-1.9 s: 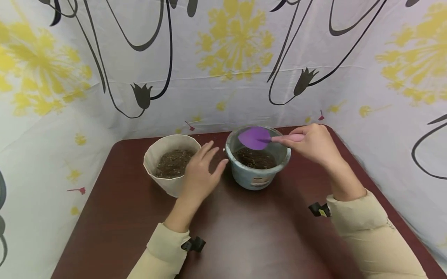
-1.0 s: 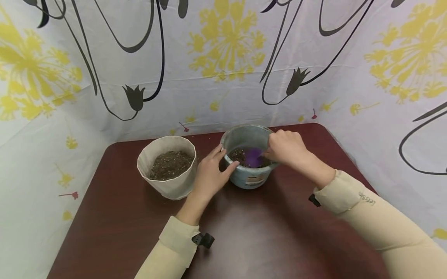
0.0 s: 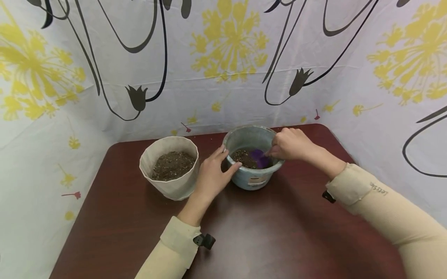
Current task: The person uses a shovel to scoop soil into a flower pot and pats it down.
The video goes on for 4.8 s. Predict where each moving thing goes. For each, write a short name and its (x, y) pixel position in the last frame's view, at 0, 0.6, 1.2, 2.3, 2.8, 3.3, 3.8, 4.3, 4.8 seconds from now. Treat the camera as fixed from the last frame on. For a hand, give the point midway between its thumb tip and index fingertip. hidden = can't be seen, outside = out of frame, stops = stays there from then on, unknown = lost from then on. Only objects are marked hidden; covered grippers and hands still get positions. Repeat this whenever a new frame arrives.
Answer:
purple shovel with pink handle: (266, 155) (259, 157) (261, 157) (271, 148) (272, 142) (258, 139) (235, 140) (209, 144) (192, 145)
left hand: (239, 157) (239, 157) (239, 157) (239, 157) (234, 153) (218, 152) (201, 155) (178, 161) (163, 169)
right hand: (279, 153) (270, 155) (273, 152) (285, 146) (285, 140) (272, 136) (250, 138) (223, 143) (210, 146)

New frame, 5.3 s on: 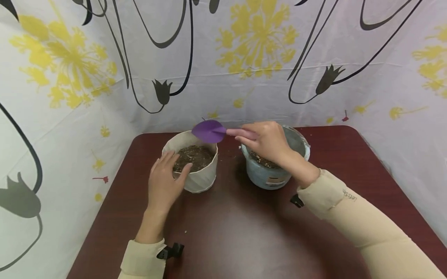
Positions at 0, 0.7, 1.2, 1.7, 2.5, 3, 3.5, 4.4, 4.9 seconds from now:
purple shovel with pink handle: (223, 132) (269, 128) (293, 140) (296, 150) (289, 161) (285, 162) (286, 155) (296, 146) (294, 142)
left hand: (189, 160) (223, 151) (250, 151) (258, 154) (259, 155) (259, 155) (259, 155) (259, 155) (255, 154)
right hand: (242, 135) (289, 134) (314, 142) (310, 151) (299, 162) (295, 159) (299, 152) (311, 145) (309, 141)

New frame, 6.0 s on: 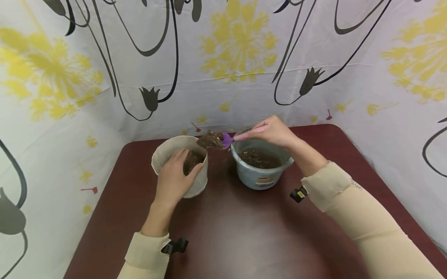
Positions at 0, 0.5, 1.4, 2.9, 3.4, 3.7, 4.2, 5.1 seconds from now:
purple shovel with pink handle: (233, 139) (209, 146) (198, 143) (191, 162) (201, 152) (199, 156) stops
left hand: (199, 157) (178, 163) (172, 170) (182, 180) (183, 179) (179, 179) (190, 179) (187, 177)
right hand: (247, 136) (227, 147) (216, 145) (204, 157) (208, 151) (206, 154) (207, 152) (206, 157)

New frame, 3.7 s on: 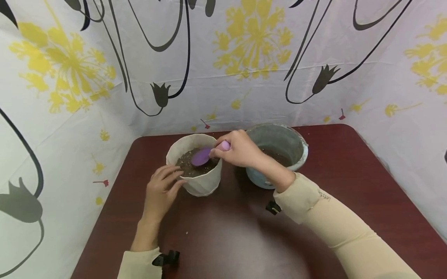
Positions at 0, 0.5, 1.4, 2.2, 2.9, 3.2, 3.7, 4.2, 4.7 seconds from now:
purple shovel with pink handle: (210, 153) (208, 152) (209, 154) (211, 144) (215, 155) (207, 157) (204, 160) (207, 155) (209, 149)
left hand: (189, 176) (200, 177) (197, 175) (201, 172) (202, 174) (198, 173) (202, 173) (202, 172) (198, 172)
right hand: (217, 152) (218, 150) (217, 155) (219, 146) (221, 150) (218, 154) (215, 160) (214, 157) (216, 155)

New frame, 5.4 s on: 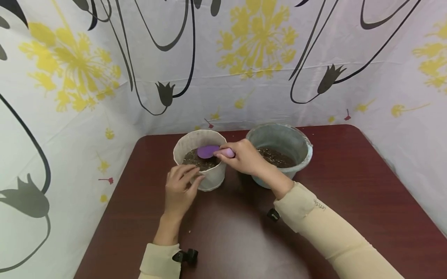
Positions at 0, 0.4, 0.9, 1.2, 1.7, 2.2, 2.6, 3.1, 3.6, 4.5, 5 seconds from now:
purple shovel with pink handle: (215, 153) (216, 152) (219, 151) (217, 153) (220, 152) (223, 152) (224, 151) (221, 152) (223, 154) (228, 151) (226, 151)
white flower pot: (200, 160) (201, 159) (203, 159) (205, 159) (206, 159) (207, 159) (209, 159) stops
left hand: (204, 172) (202, 171) (201, 171) (211, 172) (207, 171) (203, 169) (211, 170) (215, 172) (212, 171) (202, 168) (209, 171)
right hand: (222, 154) (223, 154) (224, 153) (225, 157) (226, 154) (229, 153) (231, 151) (228, 155) (229, 157) (233, 154) (233, 154)

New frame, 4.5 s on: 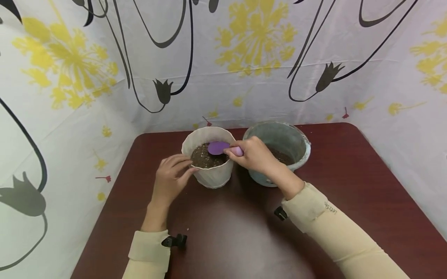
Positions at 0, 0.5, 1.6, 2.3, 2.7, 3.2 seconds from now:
left hand: (200, 167) (207, 169) (210, 169) (208, 167) (211, 168) (211, 168)

